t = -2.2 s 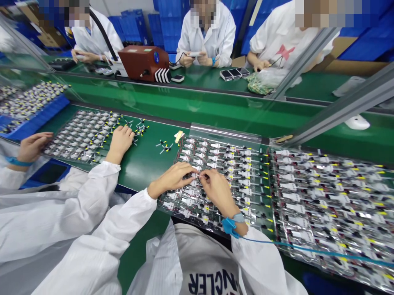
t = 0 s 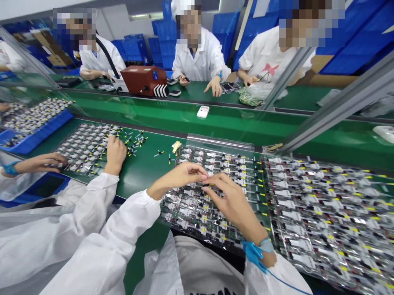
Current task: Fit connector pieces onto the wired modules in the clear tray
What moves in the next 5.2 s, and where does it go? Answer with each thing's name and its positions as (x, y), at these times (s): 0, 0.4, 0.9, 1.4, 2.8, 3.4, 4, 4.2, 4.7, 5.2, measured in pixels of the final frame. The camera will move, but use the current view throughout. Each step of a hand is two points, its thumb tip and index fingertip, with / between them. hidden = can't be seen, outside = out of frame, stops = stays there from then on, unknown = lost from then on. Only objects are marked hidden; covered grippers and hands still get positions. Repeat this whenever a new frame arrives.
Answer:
small yellow-tipped connector piece: (206, 178) (213, 180) (205, 179) (200, 173) (196, 176) (197, 176) (200, 176) hidden hidden hidden
small yellow-tipped connector piece: (170, 158) (170, 158) (170, 158) (170, 158) (170, 158) (170, 158) (170, 158) (170, 160) (171, 164) (207, 172)
left hand: (208, 178)/(209, 178) (192, 175)/(198, 178) (191, 179)/(196, 180) (195, 179)/(199, 173) (195, 180)/(197, 175) (195, 179)/(197, 175) (193, 181)/(198, 175) (176, 166)/(182, 160) (174, 164)/(176, 163) (205, 176)/(204, 167)
right hand: (205, 186)/(202, 186) (213, 181)/(211, 180) (208, 181)/(205, 180) (202, 176)/(199, 176) (200, 176)/(197, 178) (199, 176)/(197, 179) (203, 175)/(203, 174) (210, 177)/(210, 177) (209, 178)/(206, 172) (207, 177)/(204, 175)

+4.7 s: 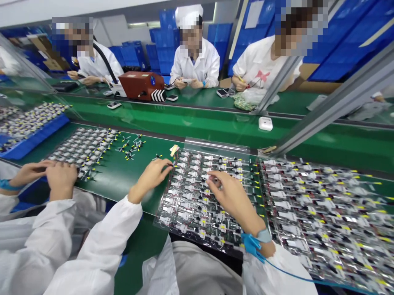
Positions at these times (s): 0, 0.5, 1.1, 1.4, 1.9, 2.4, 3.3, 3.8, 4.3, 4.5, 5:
small yellow-tipped connector piece: (171, 166) (202, 175) (211, 176) (207, 172) (207, 172) (201, 173) (197, 172) stops
left hand: (173, 168)/(175, 166) (204, 179)/(203, 169) (188, 174)/(197, 176) (189, 174)/(195, 175) (191, 176)/(196, 176) (193, 176)/(196, 174) stops
right hand: (208, 180)/(205, 175) (206, 179)/(203, 177) (209, 178)/(205, 176) (208, 175)/(204, 173) (210, 174)/(206, 174) (205, 175)/(203, 175) (200, 173)/(198, 173) (200, 173)/(197, 174) (200, 173)/(197, 175) (200, 173)/(196, 175) (200, 172)/(198, 172)

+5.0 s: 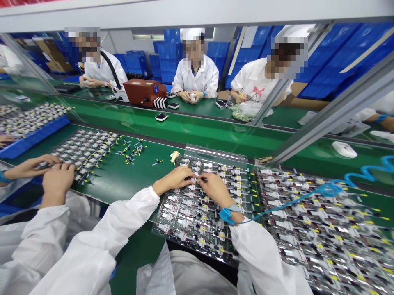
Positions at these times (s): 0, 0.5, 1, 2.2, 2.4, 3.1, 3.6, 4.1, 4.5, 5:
small yellow-tipped connector piece: (158, 162) (171, 165) (187, 168) (210, 172) (209, 175) (203, 170) (204, 171) (198, 172) stops
left hand: (195, 183)/(195, 179) (169, 166)/(171, 161) (183, 171)/(187, 170) (190, 170)/(196, 174) (188, 172)/(197, 176) (193, 175)/(197, 175) stops
right hand: (200, 179)/(197, 179) (208, 179)/(206, 177) (205, 180)/(201, 175) (212, 173)/(206, 172) (209, 178)/(205, 176) (205, 173)/(200, 172) (205, 174)/(202, 174) (200, 174)/(199, 174) stops

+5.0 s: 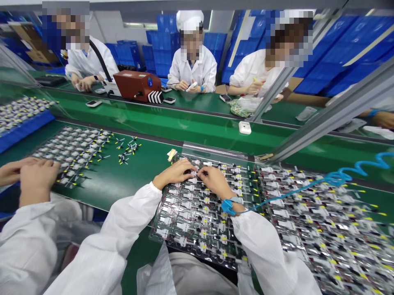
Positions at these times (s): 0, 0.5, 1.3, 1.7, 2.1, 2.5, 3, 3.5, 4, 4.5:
small yellow-tipped connector piece: hidden hidden hidden hidden (145, 154) (147, 155) (152, 161) (159, 164) (200, 163) (205, 165)
left hand: (195, 176)/(197, 173) (196, 176)/(197, 173) (190, 171)/(192, 165) (138, 153)/(133, 148) (145, 155)/(143, 154) (145, 160)/(144, 158) (152, 162)/(151, 160) (149, 153)/(141, 161) (197, 165)/(200, 166) (195, 168)/(196, 167)
right hand: (201, 174)/(198, 176) (200, 173)/(197, 175) (207, 172)/(207, 169) (211, 176)/(209, 176) (213, 176)/(210, 177) (213, 176)/(210, 176) (211, 175)/(210, 175) (205, 176)/(202, 171) (210, 167)/(207, 167) (208, 169)/(206, 170)

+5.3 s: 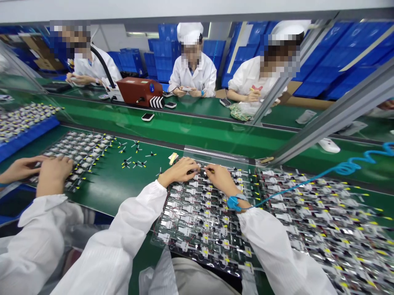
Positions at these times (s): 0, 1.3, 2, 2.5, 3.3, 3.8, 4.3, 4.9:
small yellow-tipped connector piece: (151, 154) (151, 154) (151, 154) (151, 154) (151, 154) (151, 153) (194, 162) (209, 164)
left hand: (196, 173)/(199, 172) (195, 172)/(199, 169) (196, 173)/(199, 169) (197, 173)/(199, 170) (177, 156)/(182, 154) (150, 156)/(153, 154) (190, 162)/(191, 160) (196, 167)/(198, 167)
right hand: (207, 170)/(202, 170) (203, 171)/(200, 173) (202, 172)/(199, 173) (200, 171)/(198, 173) (211, 170)/(210, 169) (210, 171)/(209, 171) (203, 168)/(199, 162) (209, 163)/(208, 165)

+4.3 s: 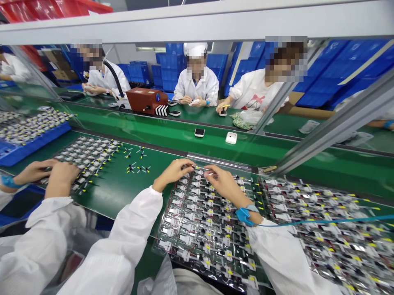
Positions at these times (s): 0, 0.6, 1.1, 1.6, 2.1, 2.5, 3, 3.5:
small yellow-tipped connector piece: (197, 168) (212, 171) (211, 171) (207, 170) (203, 169) stops
left hand: (193, 169)/(194, 166) (199, 173)/(201, 174) (194, 173)/(201, 174) (194, 172)/(201, 172) (200, 173)/(202, 170) stops
right hand: (206, 174)/(202, 169) (212, 170)/(211, 172) (211, 171)/(211, 171) (212, 171)/(208, 172) (206, 172)/(203, 172) stops

